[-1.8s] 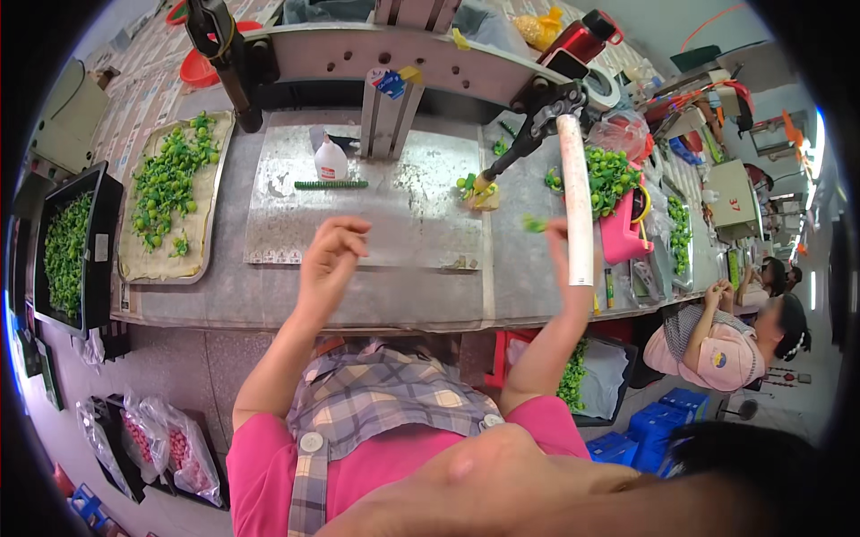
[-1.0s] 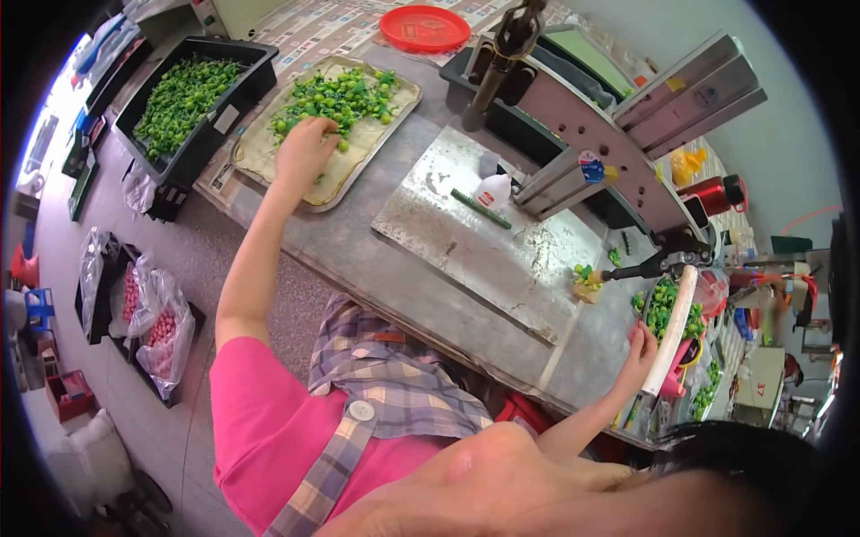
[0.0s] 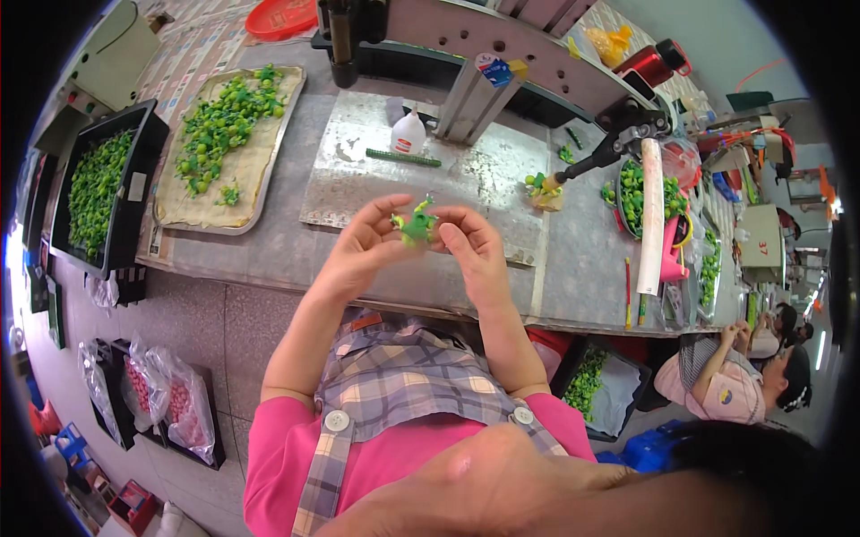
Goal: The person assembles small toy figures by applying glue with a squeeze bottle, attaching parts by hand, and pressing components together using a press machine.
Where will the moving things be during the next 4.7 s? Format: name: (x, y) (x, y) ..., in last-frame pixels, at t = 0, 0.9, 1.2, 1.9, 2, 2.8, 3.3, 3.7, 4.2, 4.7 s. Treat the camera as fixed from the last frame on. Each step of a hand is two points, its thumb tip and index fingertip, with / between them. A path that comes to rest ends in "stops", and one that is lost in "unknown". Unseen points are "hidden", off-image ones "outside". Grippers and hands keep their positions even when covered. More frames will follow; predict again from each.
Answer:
white glue squeeze bottle: (407, 134) (431, 124) (514, 214) (520, 267) (515, 268) (540, 236) (419, 127) (406, 129) stops
green ribbed stick: (403, 158) (403, 158) (403, 158) (403, 158) (403, 158) (403, 158) (403, 158) (403, 158) (404, 167) (507, 232)
green toy figure: (417, 224) (386, 226) (420, 226) (436, 240) (434, 240) (426, 235) (377, 224) (366, 220) (382, 221) (433, 227)
left hand: (407, 244)/(405, 196) (398, 243)/(386, 209) (421, 238)/(417, 204) (439, 254)/(431, 227) (439, 254)/(431, 226) (432, 249)/(422, 222) (384, 236)/(370, 211) (373, 231)/(362, 206) (385, 232)/(374, 207) (434, 240)/(427, 213)
right hand: (442, 230)/(435, 221) (426, 138)/(444, 114) (504, 224)/(518, 200) (499, 282)/(531, 260) (492, 279)/(525, 259) (525, 243)/(547, 231) (410, 140)/(422, 118) (425, 147)/(436, 130) (425, 172)/(424, 163) (503, 237)/(500, 228)

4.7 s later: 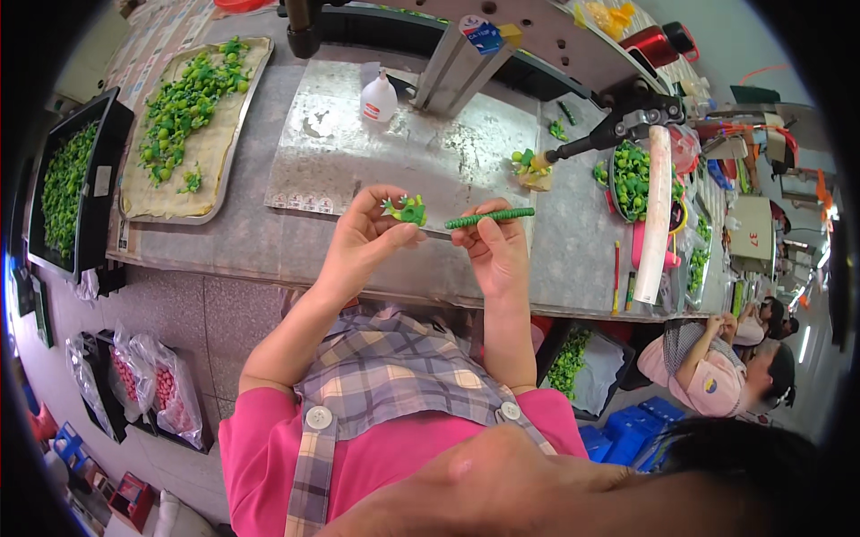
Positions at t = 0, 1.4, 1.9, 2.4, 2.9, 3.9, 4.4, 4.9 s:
green ribbed stick: (489, 217) (506, 260) (503, 263) (502, 266) (496, 277) (486, 281) (435, 177) (377, 127)
green toy figure: (407, 211) (439, 230) (441, 233) (443, 234) (446, 234) (440, 235) (407, 230) (399, 221)
left hand: (408, 225)/(400, 195) (436, 243)/(433, 210) (434, 253)/(432, 225) (436, 252)/(439, 233) (434, 250)/(439, 234) (431, 254)/(432, 239) (393, 233)/(398, 226) (391, 227)/(393, 216)
right hand: (484, 221)/(482, 211) (461, 252)/(470, 235) (456, 252)/(464, 236) (455, 254)/(464, 237) (451, 254)/(461, 242) (440, 255)/(456, 245) (445, 169)/(446, 158) (454, 176)/(457, 161)

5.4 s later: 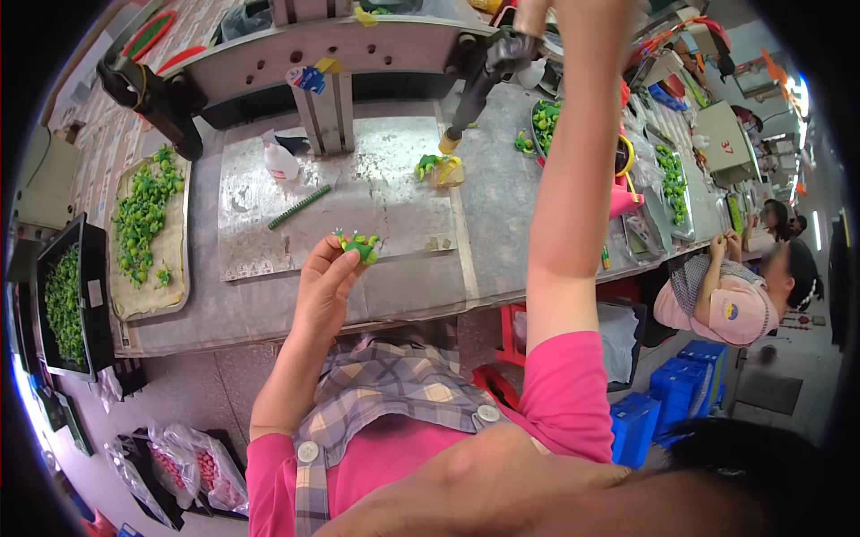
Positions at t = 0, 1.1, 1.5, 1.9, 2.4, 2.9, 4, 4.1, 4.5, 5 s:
white press lever handle: (532, 13) outside outside outside outside outside (525, 157) stops
green toy figure: (359, 247) (444, 168) (443, 164) (439, 162) (437, 163) stops
green toy figure: (427, 166) (427, 166) (427, 166) (427, 166) (427, 166) (427, 166) (427, 166) (427, 166) (375, 140) (379, 228)
left hand: (352, 252)/(352, 240) (433, 178)/(436, 162) (429, 161)/(435, 150) (426, 166)/(433, 153) (427, 166)/(427, 155) (428, 162)/(429, 154) (414, 154)/(419, 141) (398, 144)/(401, 131) (374, 162)/(381, 150) (372, 228)/(387, 212)
right hand: outside (464, 174)/(459, 155) (460, 177)/(459, 159) (456, 178)/(454, 161) (454, 180)/(451, 162) (464, 172)/(462, 157) (543, 278)/(543, 211) (589, 263)/(592, 203) (494, 237)/(486, 225) (414, 244)/(414, 228)

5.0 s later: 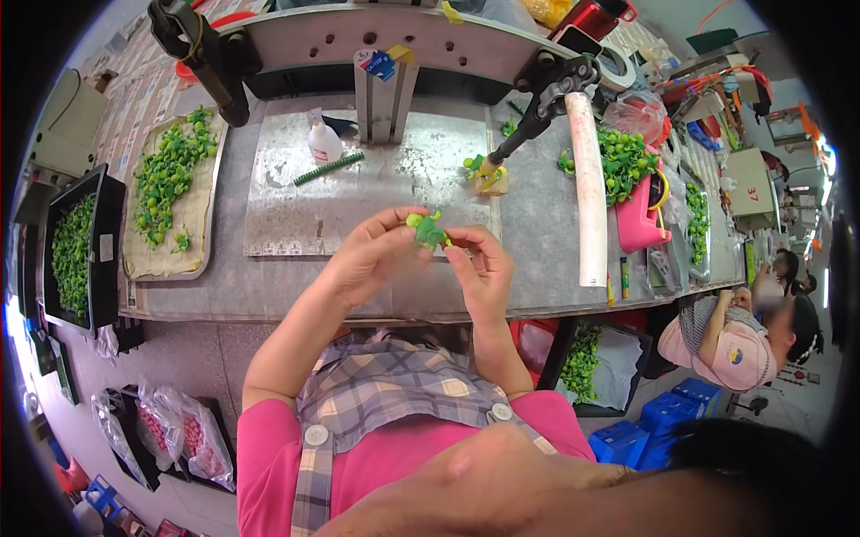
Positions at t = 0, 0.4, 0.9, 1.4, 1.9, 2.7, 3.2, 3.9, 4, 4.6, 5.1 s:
green toy figure: (429, 231) (428, 246) (432, 246) (442, 242) (454, 243) (463, 267) (457, 272) (455, 271) (455, 271) (459, 255) (464, 257)
left hand: (411, 226)/(425, 212) (408, 241)/(428, 231) (414, 236)/(433, 227) (426, 232)/(444, 218) (453, 263)/(457, 220) (455, 285)/(465, 235) (453, 292)/(468, 248) (447, 291)/(461, 244) (448, 292)/(465, 246) (455, 269)/(462, 238) (464, 269)/(468, 228)
right hand: (449, 248)/(451, 232) (447, 259)/(446, 246) (443, 270)/(451, 251) (447, 271)/(458, 252) (466, 263)/(470, 249) (492, 250)/(492, 244) (467, 262)/(467, 256) (466, 265)/(465, 259) (467, 265)/(466, 259) (479, 273)/(482, 259) (471, 287)/(474, 268)

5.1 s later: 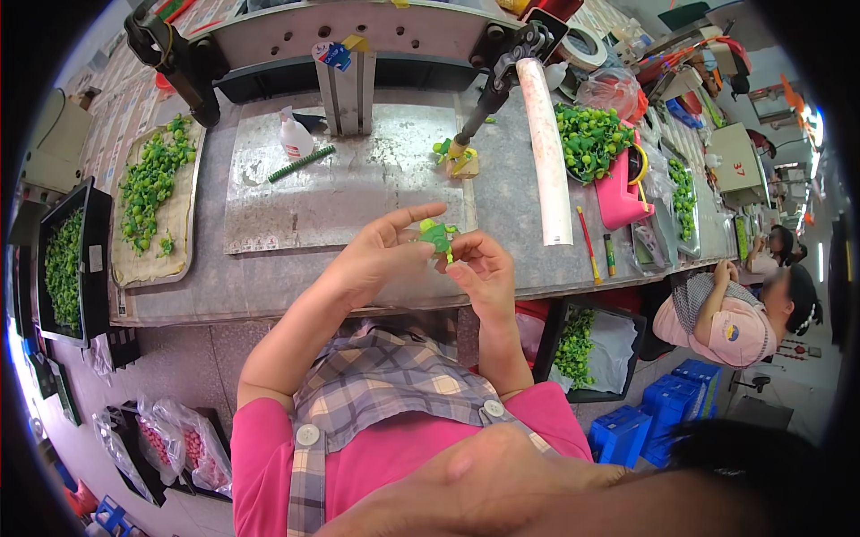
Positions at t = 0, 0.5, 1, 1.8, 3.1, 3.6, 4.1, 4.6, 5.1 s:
white glue squeeze bottle: (296, 140) (296, 140) (296, 140) (296, 140) (296, 140) (296, 140) (296, 140) (301, 138) (382, 182)
green toy figure: (437, 238) (445, 229) (602, 35) outside hidden hidden hidden hidden hidden
green toy figure: (165, 244) hidden hidden hidden hidden (176, 241) (182, 236) (277, 230) (301, 228)
left hand: (436, 249)/(441, 210) (444, 244)/(447, 211) (441, 259)/(444, 249) (421, 277)/(438, 255) (172, 235)/(161, 223) (181, 250)/(173, 230) (187, 239)/(186, 219) (273, 227)/(286, 208) (317, 240)/(312, 205)
right hand: (447, 268)/(449, 250) (463, 248)/(466, 225) (621, 54)/(619, 40) outside (570, 205)/(563, 198) (407, 251)/(404, 243) (400, 225)/(395, 218) (297, 149)/(311, 123) (377, 194)/(386, 165)

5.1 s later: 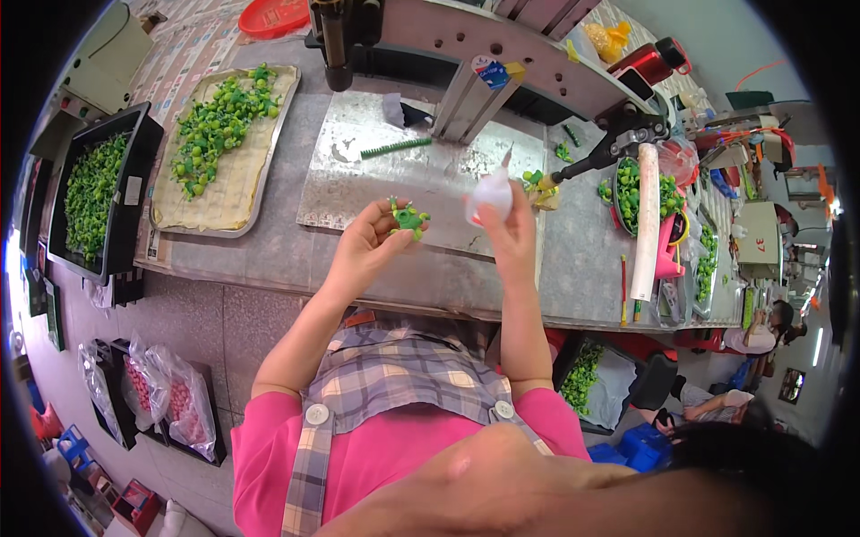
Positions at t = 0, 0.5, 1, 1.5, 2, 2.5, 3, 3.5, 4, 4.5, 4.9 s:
white glue squeeze bottle: (490, 197) (531, 265) (506, 276) (499, 274) (493, 188) (455, 150) stops
green ribbed stick: (396, 148) (396, 148) (396, 148) (396, 148) (396, 148) (396, 148) (385, 129) (372, 148) (493, 245) (503, 271) (511, 275)
green toy figure: (408, 219) (432, 241) (430, 244) (430, 243) (400, 232) (368, 222) (344, 223) (350, 220) (429, 235) (444, 245) (447, 254)
left hand: (409, 232)/(407, 196) (435, 261)/(435, 224) (436, 267)/(429, 228) (436, 266)/(428, 229) (408, 251)/(400, 218) (378, 239)/(366, 208) (354, 237)/(342, 208) (356, 233)/(345, 205) (436, 257)/(426, 215) (451, 268)/(443, 226) (441, 265)/(441, 233)
right hand: (481, 205)/(489, 180) (511, 275)/(537, 255) (481, 282)/(514, 265) (474, 280)/(507, 264) (481, 197)/(491, 177) (449, 157)/(470, 139) (388, 135)/(386, 128) (391, 158)/(390, 152) (484, 253)/(483, 238) (468, 276)/(473, 260) (481, 280)/(484, 263)

